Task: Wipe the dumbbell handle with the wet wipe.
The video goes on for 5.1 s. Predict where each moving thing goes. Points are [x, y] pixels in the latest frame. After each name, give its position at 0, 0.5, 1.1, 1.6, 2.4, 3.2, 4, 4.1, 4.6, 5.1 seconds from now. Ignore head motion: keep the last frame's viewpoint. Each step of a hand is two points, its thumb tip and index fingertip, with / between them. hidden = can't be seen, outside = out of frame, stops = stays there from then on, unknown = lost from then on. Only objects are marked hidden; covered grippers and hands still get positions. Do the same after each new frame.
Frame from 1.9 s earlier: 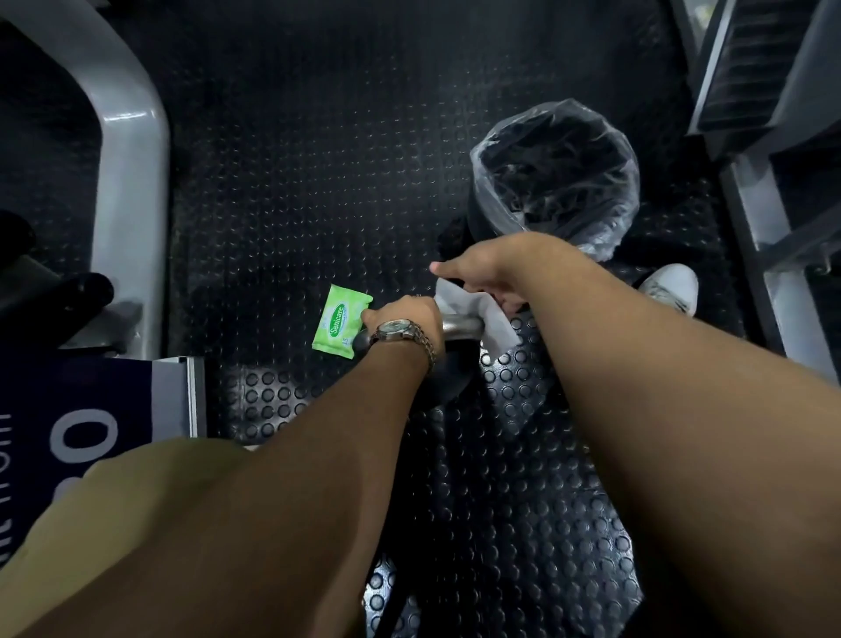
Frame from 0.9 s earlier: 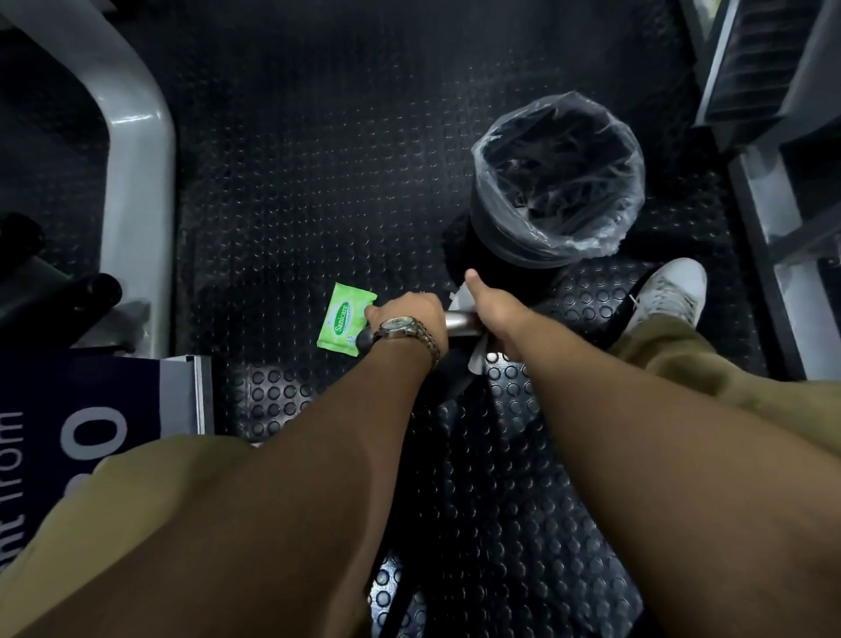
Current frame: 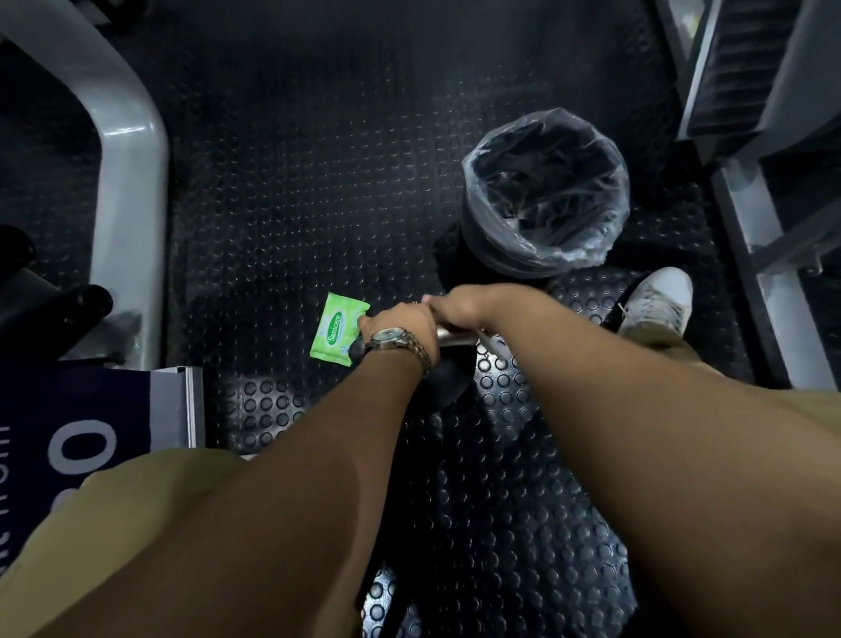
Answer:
white wet wipe: [484, 338] [474, 335] [455, 324] [447, 313] [480, 342] [449, 308] [464, 316] stops
right hand: [426, 297]/[442, 318] [427, 292]/[442, 310] [429, 299]/[453, 323] [433, 288]/[436, 326] [421, 287]/[438, 313] [434, 284]/[448, 322] [419, 288]/[450, 303] [419, 289]/[448, 303] [410, 285]/[438, 302] [409, 284]/[439, 303]

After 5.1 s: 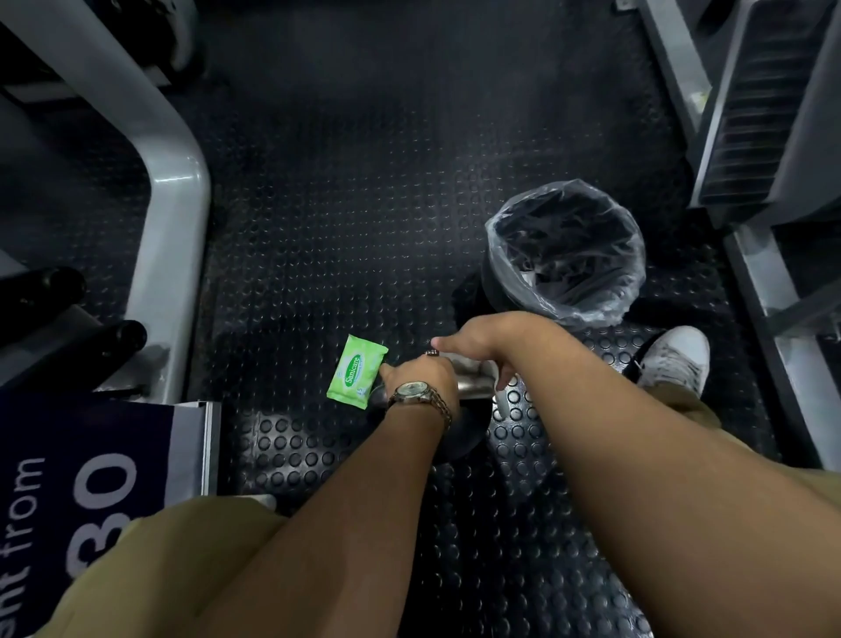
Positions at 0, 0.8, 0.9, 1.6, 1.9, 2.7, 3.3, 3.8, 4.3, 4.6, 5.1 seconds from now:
white wet wipe: [478, 368] [467, 357] [465, 368] [486, 422] [479, 409] [464, 381] [484, 385] [492, 380] [479, 385] [490, 380] [486, 390]
left hand: [445, 403]/[447, 379] [442, 398]/[445, 384] [442, 399]/[444, 383] [440, 397]/[444, 385] [440, 398]/[442, 385] [442, 399]/[445, 388] [449, 391]/[447, 387] [455, 384]/[452, 383] [443, 396]/[445, 386] stops
right hand: [432, 338]/[459, 356] [461, 346]/[476, 383] [455, 345]/[473, 375] [456, 363]/[468, 378] [495, 345]/[482, 367] [481, 359]/[464, 366] [447, 361]/[449, 376] [450, 360]/[459, 385] [461, 364]/[461, 375] [459, 363]/[475, 379] [448, 364]/[466, 367]

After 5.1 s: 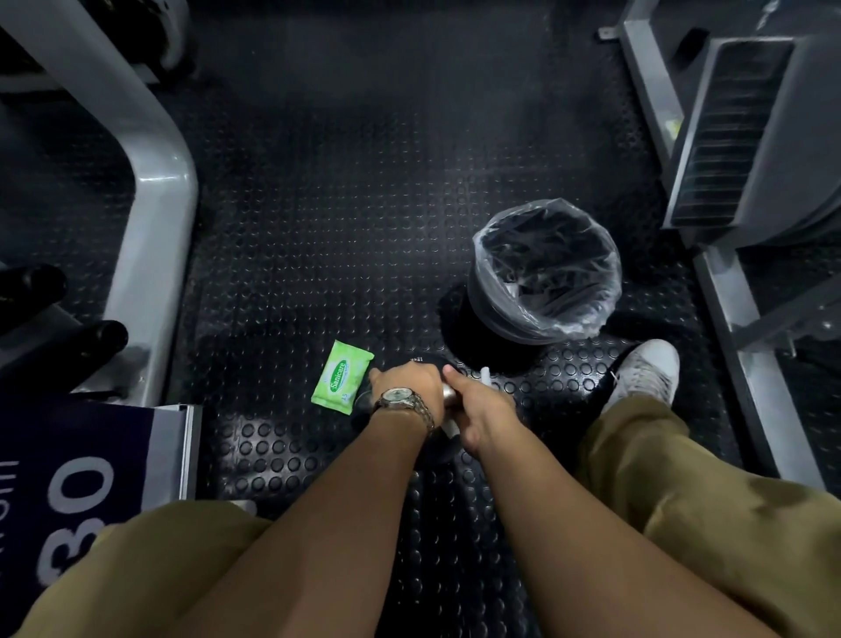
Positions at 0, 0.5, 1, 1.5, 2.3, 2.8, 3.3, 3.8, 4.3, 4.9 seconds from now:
left hand: [433, 401]/[430, 392] [431, 401]/[430, 388] [431, 402]/[429, 384] [431, 399]/[429, 388] [432, 403]/[429, 389] [431, 406]/[430, 391] [430, 405]/[431, 389] [427, 403]/[431, 391] [429, 402]/[429, 388] [442, 386]/[436, 390]
right hand: [434, 371]/[451, 375] [431, 369]/[441, 384] [434, 366]/[443, 382] [433, 367]/[444, 377] [472, 352]/[464, 366] [475, 355]/[458, 367] [478, 356]/[456, 371] [486, 356]/[458, 367] [486, 351]/[457, 368] [461, 364]/[443, 378]

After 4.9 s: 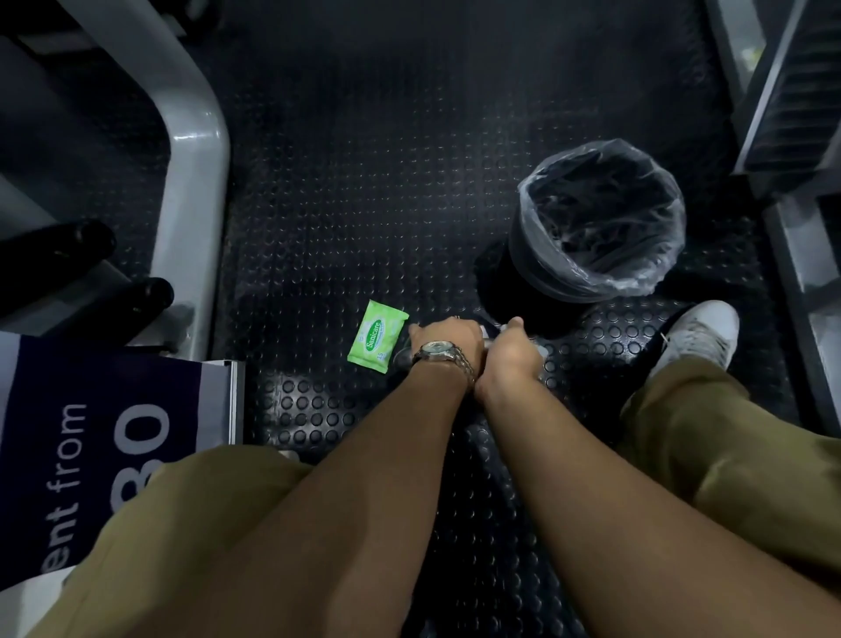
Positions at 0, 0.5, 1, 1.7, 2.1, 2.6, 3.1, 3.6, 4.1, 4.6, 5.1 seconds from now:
white wet wipe: [518, 345] [515, 336] [489, 241] [561, 265] [572, 225] [584, 234] [537, 312] [496, 420] [474, 382] [434, 374] [419, 354]
left hand: [483, 343]/[475, 347] [471, 359]/[469, 348] [480, 370]/[472, 337] [582, 256]/[532, 222] [515, 218]/[531, 167] [475, 221]/[538, 199] [540, 292]/[531, 283] [446, 366]/[449, 341] [441, 353]/[448, 340] [443, 353]/[453, 333] [444, 358]/[436, 336]
right hand: [503, 320]/[484, 334] [500, 326]/[502, 339] [500, 237]/[504, 218] [602, 289]/[595, 205] [656, 191]/[621, 166] [700, 149]/[647, 194] [541, 313]/[536, 283] [508, 408]/[508, 415] [479, 388]/[475, 365] [430, 367]/[419, 370] [412, 380]/[406, 373]

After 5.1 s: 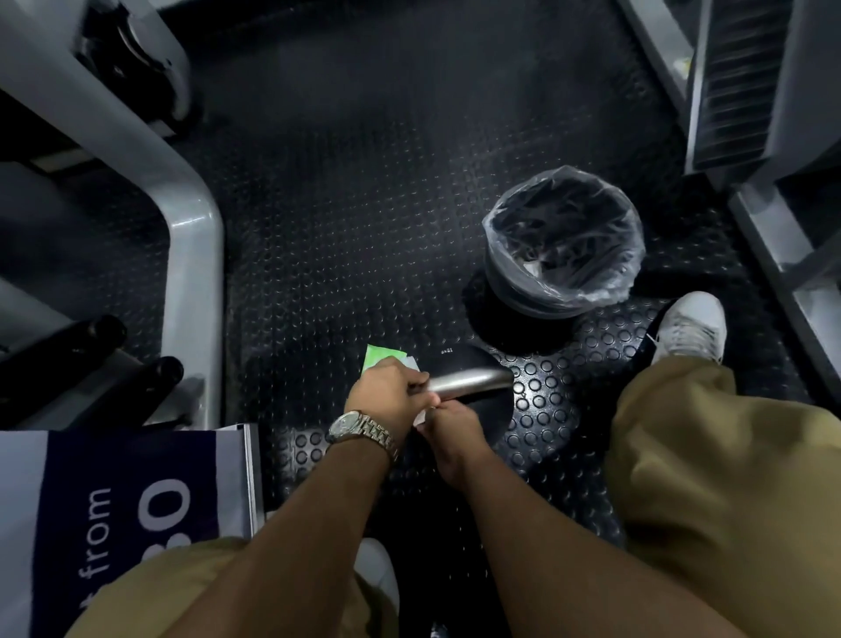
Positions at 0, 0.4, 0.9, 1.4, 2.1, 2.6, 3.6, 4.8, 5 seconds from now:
white wet wipe: [415, 392] [419, 405] [421, 403] [418, 412] [434, 372] [458, 376] [472, 380] [469, 379] [434, 381]
left hand: [437, 393]/[428, 373] [417, 395]/[421, 385] [419, 394]/[421, 390] [418, 391]/[419, 388] [421, 391]/[421, 391] [422, 391]/[419, 388] [422, 397]/[416, 393] stops
right hand: [413, 419]/[406, 412] [416, 423]/[412, 416] [429, 426]/[416, 411] [419, 424]/[409, 412] [455, 430]/[439, 399] [466, 429]/[461, 387] [480, 423]/[477, 394] [533, 355]/[485, 362] [485, 352]/[441, 373]

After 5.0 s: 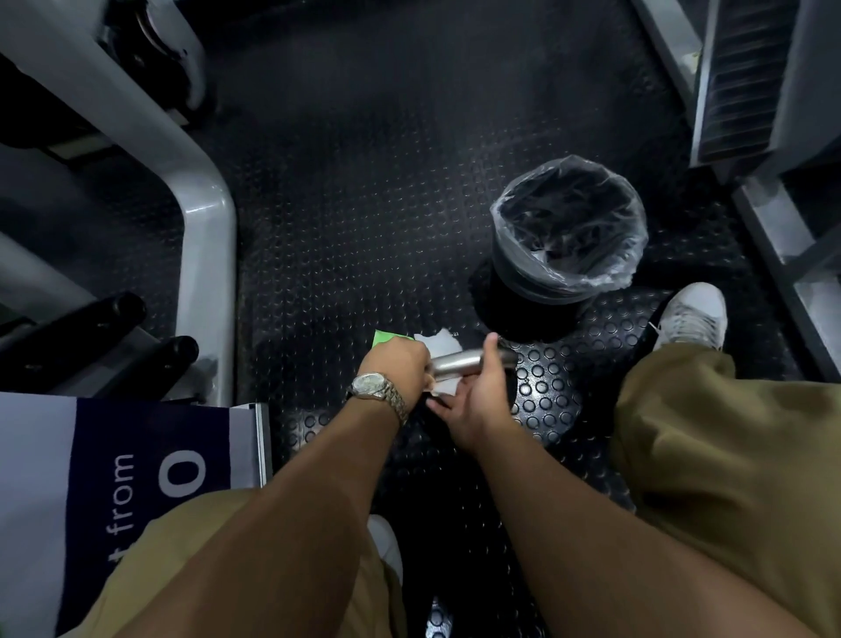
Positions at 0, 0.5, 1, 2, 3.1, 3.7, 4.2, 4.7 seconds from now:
white wet wipe: [442, 359] [453, 357] [477, 360] [449, 354] [462, 354] [460, 356] [475, 361] [489, 334]
left hand: [429, 379]/[423, 372] [432, 378]/[420, 372] [429, 377]/[421, 372] [431, 378]/[421, 370] [431, 384]/[424, 373] [468, 370]/[477, 376] [480, 387]/[486, 375] [509, 379]/[514, 373]
right hand: [491, 331]/[447, 353] [498, 325]/[461, 346] [536, 337]/[488, 347] [501, 334]/[460, 349] [518, 330]/[477, 349] [480, 353]/[461, 363] [496, 362]/[501, 338] [494, 356]/[492, 358]

